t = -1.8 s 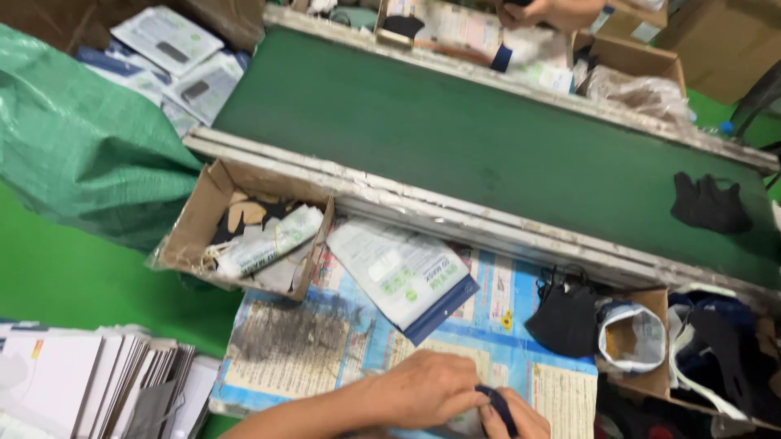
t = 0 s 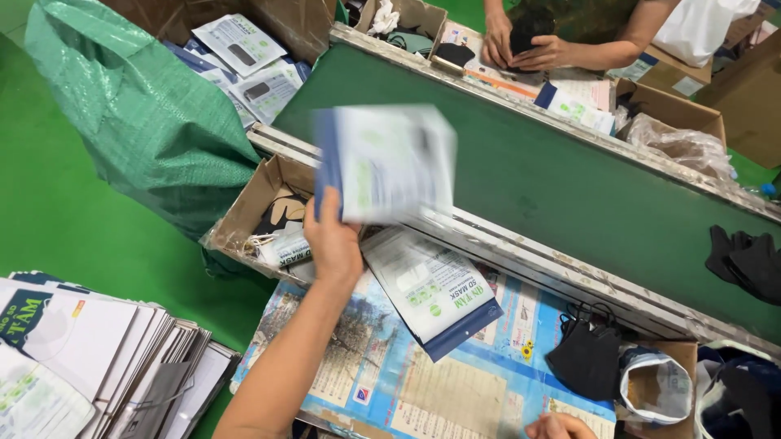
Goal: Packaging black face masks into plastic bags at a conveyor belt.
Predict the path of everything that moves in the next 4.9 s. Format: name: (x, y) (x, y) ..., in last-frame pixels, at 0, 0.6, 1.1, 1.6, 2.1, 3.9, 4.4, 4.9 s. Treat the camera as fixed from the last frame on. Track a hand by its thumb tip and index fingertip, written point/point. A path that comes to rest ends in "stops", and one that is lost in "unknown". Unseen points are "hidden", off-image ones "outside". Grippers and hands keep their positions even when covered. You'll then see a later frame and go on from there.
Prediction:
white and blue plastic mask bag: (386, 165) (276, 81) stops
bunch of black face masks: (747, 262) (747, 262) (747, 262) (747, 262) (747, 262) (471, 353) (470, 373) (474, 405)
left hand: (326, 189)/(335, 184) (542, 423)/(561, 406) (563, 343)/(569, 318) (492, 408)/(494, 392) (477, 412)/(487, 397) (460, 372)/(463, 362) (452, 387)/(445, 386) (462, 371)/(481, 355)
right hand: (554, 421)/(546, 420) (582, 212)/(596, 209) (568, 219)/(587, 215) (573, 228)/(600, 219) (572, 229)/(597, 220) unknown

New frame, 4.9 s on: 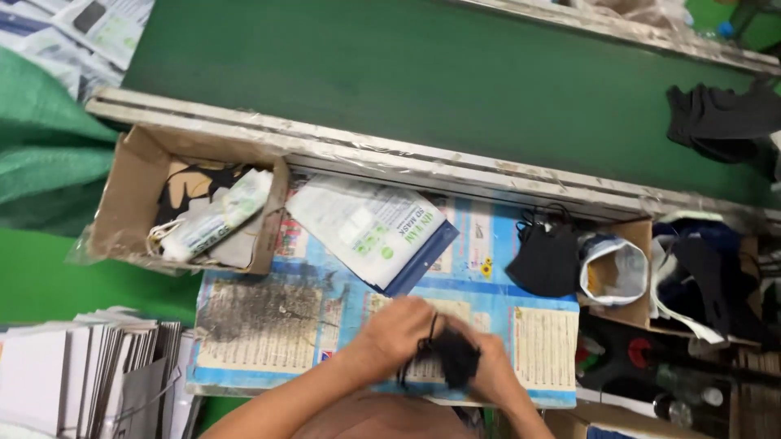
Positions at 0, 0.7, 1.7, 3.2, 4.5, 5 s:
bunch of black face masks: (449, 356) (485, 284) (483, 307) hidden hidden hidden
white and blue plastic mask bag: (373, 230) (382, 230) (381, 236) (442, 352) (435, 369) (450, 355)
left hand: (426, 337)/(442, 317) (430, 269)/(431, 265) (407, 284)/(414, 263) (487, 394)/(490, 348) (479, 363)/(473, 354) (467, 332)/(459, 323)
right hand: (452, 362)/(448, 318) (461, 291)/(460, 282) (461, 317)/(464, 301) (458, 368)/(451, 345) (466, 366)/(466, 354) (484, 365)/(484, 365)

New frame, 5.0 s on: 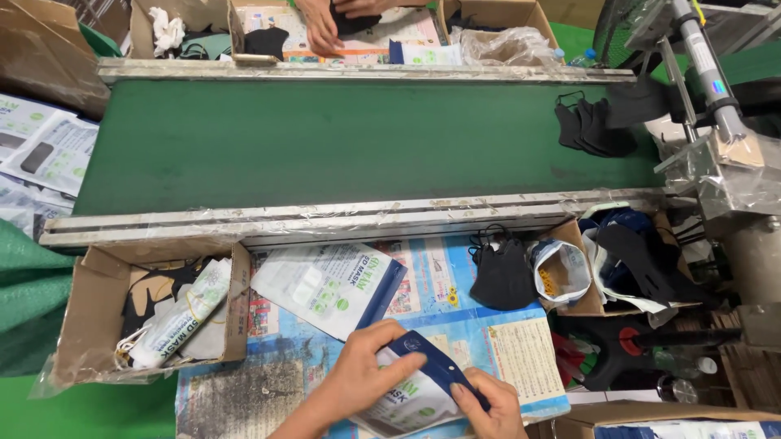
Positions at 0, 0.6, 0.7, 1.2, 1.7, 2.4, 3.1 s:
white and blue plastic mask bag: (412, 390) (416, 391) (414, 385) outside (2, 162) hidden hidden
bunch of black face masks: (596, 127) (596, 127) (596, 127) (596, 127) (596, 127) (596, 127) (534, 117)
left hand: (419, 362)/(410, 356) (409, 358)/(403, 346) (398, 341)/(396, 332) (315, 297)/(315, 298) (406, 356)/(404, 355) (418, 361)/(415, 359) (414, 355)/(411, 355)
right hand: (455, 393)/(456, 394) (482, 368)/(479, 362) (499, 356)/(493, 357) (466, 283)/(463, 288) (411, 183)/(427, 160) (424, 188)/(437, 164) (506, 149)/(522, 120)

